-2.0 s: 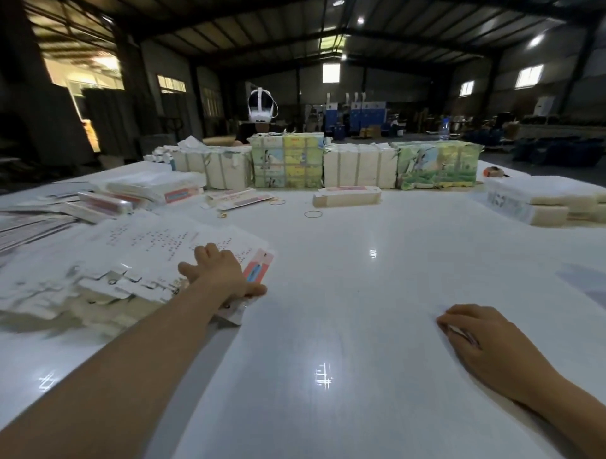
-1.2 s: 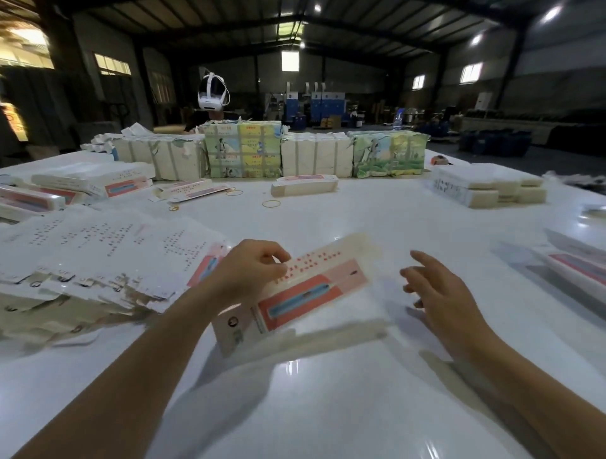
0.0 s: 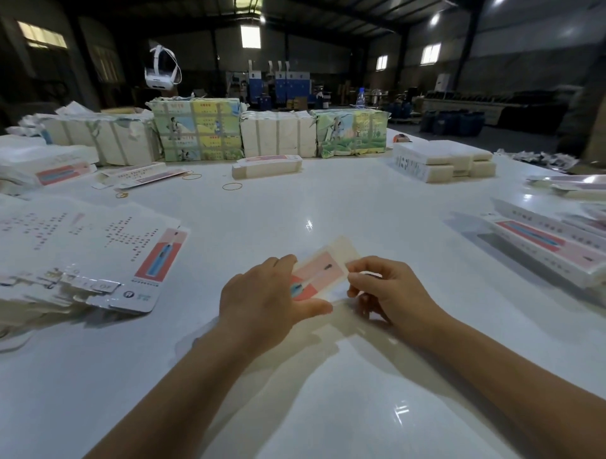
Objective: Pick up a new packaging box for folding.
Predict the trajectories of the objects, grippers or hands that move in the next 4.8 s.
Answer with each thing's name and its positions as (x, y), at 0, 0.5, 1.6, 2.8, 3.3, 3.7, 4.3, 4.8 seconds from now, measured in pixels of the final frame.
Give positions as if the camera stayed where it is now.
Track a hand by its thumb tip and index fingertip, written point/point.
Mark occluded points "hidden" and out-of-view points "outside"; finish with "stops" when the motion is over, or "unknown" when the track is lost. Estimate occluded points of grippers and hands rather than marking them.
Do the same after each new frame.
white and pink toothbrush box: (287, 292) (291, 289) (295, 290) (291, 292) (288, 287) (281, 284) (292, 295) (470, 160)
left hand: (335, 304)/(300, 262) (333, 305)/(306, 267) (342, 311)/(314, 269) (333, 299)/(308, 255) (327, 291)/(299, 260) (318, 292)/(293, 255) (322, 319)/(301, 281) (310, 291)/(293, 274)
right hand: (347, 276)/(342, 276) (353, 260)/(339, 255) (348, 265)/(346, 251) (367, 264)/(337, 252) (346, 267)/(349, 225) (333, 296)/(327, 239) (324, 310)/(315, 246) (491, 181)/(487, 156)

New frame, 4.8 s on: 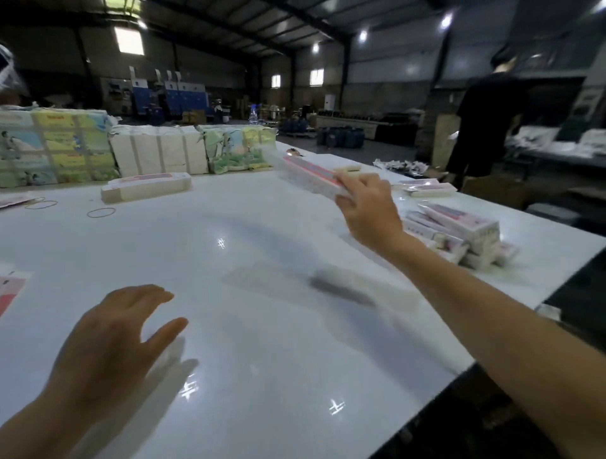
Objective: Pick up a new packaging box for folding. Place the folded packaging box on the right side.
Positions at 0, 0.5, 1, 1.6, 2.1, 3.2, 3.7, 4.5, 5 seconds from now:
white and pink toothbrush box: (317, 176) (427, 218) (368, 229) stops
white and pink toothbrush box: outside outside outside outside outside (128, 354) (111, 338) (122, 328) (114, 312)
left hand: (182, 320)/(167, 305) (184, 334)/(178, 324) (187, 331)/(183, 321) (113, 277)/(100, 286) outside (150, 317)/(142, 302) (182, 334)/(141, 280) (169, 349)/(149, 285) (165, 327)/(135, 273)
right hand: (342, 191)/(337, 170) (439, 235)/(441, 219) (268, 230)/(252, 226) (213, 300)/(206, 300) (210, 299)/(204, 299) (215, 288)/(211, 300) (208, 281)/(196, 258) (198, 292)/(187, 292) (217, 268)/(210, 246)

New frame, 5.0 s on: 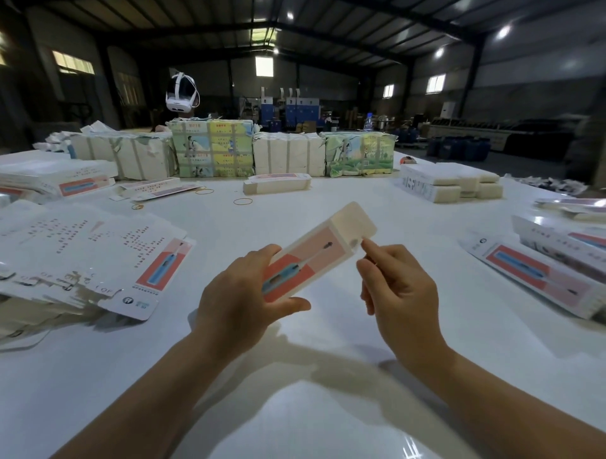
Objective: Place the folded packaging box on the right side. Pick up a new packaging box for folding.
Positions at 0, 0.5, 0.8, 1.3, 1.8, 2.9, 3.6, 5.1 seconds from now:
white and pink toothbrush box: (281, 276) (287, 281) (285, 287) (288, 285) (290, 289) (288, 294) (291, 295) (288, 310)
left hand: (308, 302)/(285, 250) (319, 299)/(292, 253) (314, 308)/(294, 260) (316, 305)/(297, 261) (322, 308)/(301, 260) (321, 315)/(296, 268) (319, 313)/(290, 267) (312, 336)/(310, 298)
right hand: (360, 257)/(357, 234) (352, 264)/(340, 252) (343, 269)/(362, 220) (349, 269)/(328, 255) (336, 276)/(340, 253) (362, 268)/(349, 243) (352, 273)/(349, 232) (306, 326)/(295, 257)

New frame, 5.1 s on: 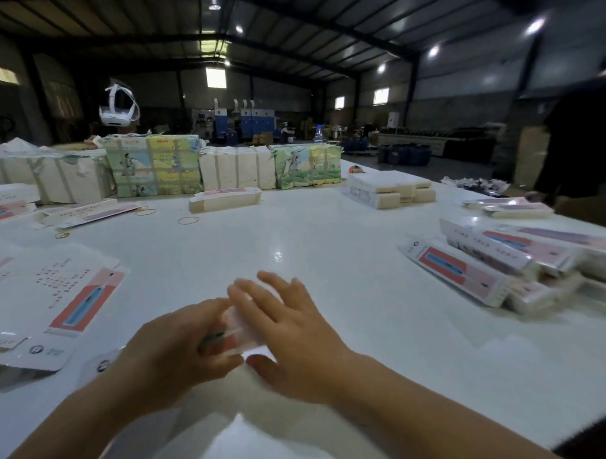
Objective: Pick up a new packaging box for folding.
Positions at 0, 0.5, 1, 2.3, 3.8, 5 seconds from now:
white and pink toothbrush box: (216, 339) (514, 173) (466, 240) stops
white and pink toothbrush box: (64, 308) hidden hidden (24, 280) (201, 333) (216, 321)
right hand: (242, 351)/(225, 281) (516, 197)/(510, 178) (442, 203)/(432, 189) (293, 313)/(284, 304) (274, 312)/(263, 302) (285, 301)/(271, 276)

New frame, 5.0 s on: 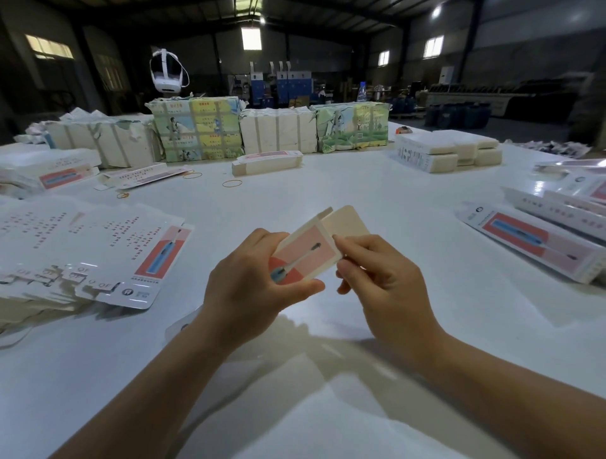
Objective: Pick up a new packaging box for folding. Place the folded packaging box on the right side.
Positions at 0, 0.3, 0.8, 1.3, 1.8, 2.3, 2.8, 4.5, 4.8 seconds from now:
white and pink toothbrush box: (279, 271) (280, 274) (280, 286) (283, 281) (272, 291) (278, 287) (278, 289) (605, 189) (576, 200)
left hand: (323, 279)/(298, 234) (324, 285)/(300, 242) (330, 295)/(302, 249) (333, 290)/(309, 243) (334, 282)/(303, 254) (332, 295)/(303, 252) (327, 304)/(298, 254) unknown
right hand: (338, 261)/(326, 234) (333, 255)/(356, 200) (337, 258)/(321, 250) (335, 255)/(338, 228) (329, 263)/(329, 224) (350, 244)/(333, 228) (348, 253)/(325, 233) outside (601, 178)/(600, 153)

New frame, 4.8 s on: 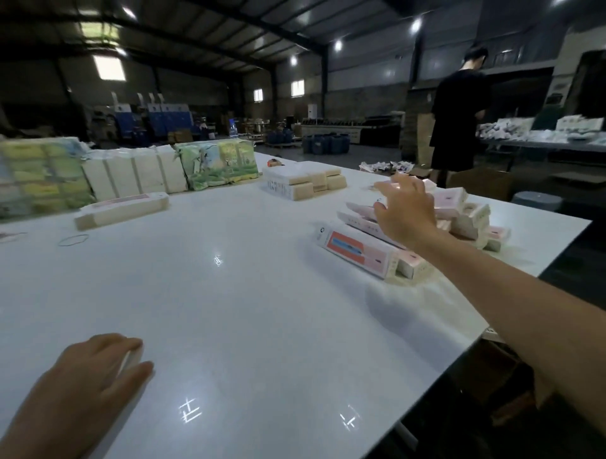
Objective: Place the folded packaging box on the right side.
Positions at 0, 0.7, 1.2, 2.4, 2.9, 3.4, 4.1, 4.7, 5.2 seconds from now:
white and pink toothbrush box: outside outside outside (115, 355) (94, 361) (87, 363) (84, 345) (89, 357) (95, 366)
left hand: (136, 379)/(139, 355) (86, 321)/(84, 317) outside (170, 350)/(138, 300) (166, 347)/(112, 294) (155, 360)/(128, 317) (146, 343)/(117, 299) (148, 358)/(120, 315) (156, 362)/(125, 313)
right hand: (380, 200)/(378, 182) (190, 324)/(180, 319) (190, 325)/(179, 316) (191, 288)/(194, 251) (166, 318)/(159, 318) (167, 333)/(164, 338) (173, 302)/(169, 271) (177, 310)/(187, 248) (183, 318)/(147, 309)

